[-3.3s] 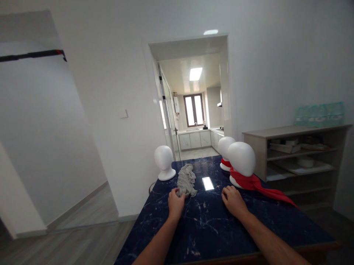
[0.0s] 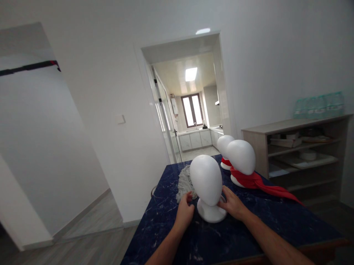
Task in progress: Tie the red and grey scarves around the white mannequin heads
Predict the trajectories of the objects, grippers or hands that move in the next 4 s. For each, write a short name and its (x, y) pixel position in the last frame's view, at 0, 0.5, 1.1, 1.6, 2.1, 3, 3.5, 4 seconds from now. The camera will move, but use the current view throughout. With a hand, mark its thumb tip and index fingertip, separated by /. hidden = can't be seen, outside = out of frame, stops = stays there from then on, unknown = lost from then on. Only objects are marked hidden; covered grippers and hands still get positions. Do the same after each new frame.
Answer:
grey scarf: (185, 183) (187, 183) (169, 201) (172, 196) (156, 210) (179, 242) (173, 262) (155, 264)
left hand: (193, 204)/(192, 191) (181, 195)/(182, 194) (143, 227)/(142, 229) (147, 224)/(147, 222) (135, 210)/(140, 209) outside/(177, 261) outside outside/(138, 218)
right hand: (215, 201)/(214, 189) (215, 207)/(214, 192) (215, 208)/(214, 189) (241, 223)/(240, 197) (240, 220)/(240, 217) outside outside/(176, 260) (181, 263)/(183, 264)

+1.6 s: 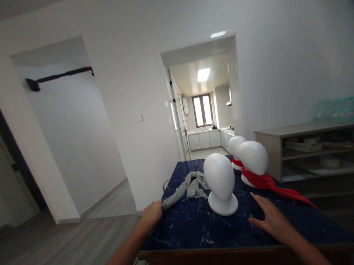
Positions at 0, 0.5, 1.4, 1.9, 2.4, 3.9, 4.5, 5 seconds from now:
grey scarf: (185, 188) (175, 196) (194, 224) (190, 237) (181, 230) (241, 203) (235, 213) (234, 211)
left hand: (163, 210)/(164, 208) (158, 194)/(160, 194) (183, 247)/(190, 242) outside (148, 220)/(167, 195) (183, 172)/(188, 168) (228, 212)/(234, 211) (228, 206)/(228, 199)
right hand: (250, 218)/(250, 195) (249, 214)/(249, 213) (223, 256)/(213, 251) outside/(193, 237) (197, 239)/(198, 241) (230, 175)/(235, 177) unknown

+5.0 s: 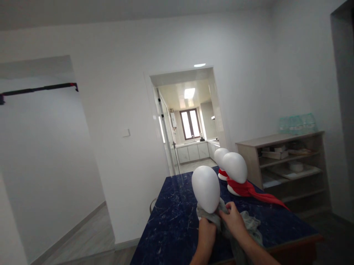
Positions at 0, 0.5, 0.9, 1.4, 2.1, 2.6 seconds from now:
grey scarf: (222, 222) (216, 217) (217, 219) (216, 226) (216, 224) (220, 224)
left hand: (217, 217)/(217, 211) (219, 218)/(220, 218) (217, 218)/(216, 212) (212, 218)/(210, 209) (212, 217)/(209, 206) (214, 218)/(209, 205)
right hand: (220, 210)/(222, 209) (214, 222)/(214, 220) (222, 216)/(219, 213) (224, 213)/(217, 212) (224, 234)/(216, 228) (230, 238)/(231, 241)

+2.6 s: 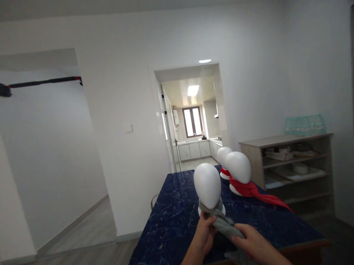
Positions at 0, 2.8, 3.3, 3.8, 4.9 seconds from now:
white mannequin head: (208, 188) (323, 142) (265, 185) hidden (262, 188)
grey scarf: (222, 223) (303, 170) (259, 205) hidden (267, 212)
left hand: (216, 217)/(211, 204) (206, 219)/(207, 206) (205, 219)/(209, 212) (205, 219)/(209, 213) (160, 206)/(157, 201)
right hand: (232, 238)/(233, 241) (301, 165)/(315, 154) (263, 202)/(267, 192) unknown

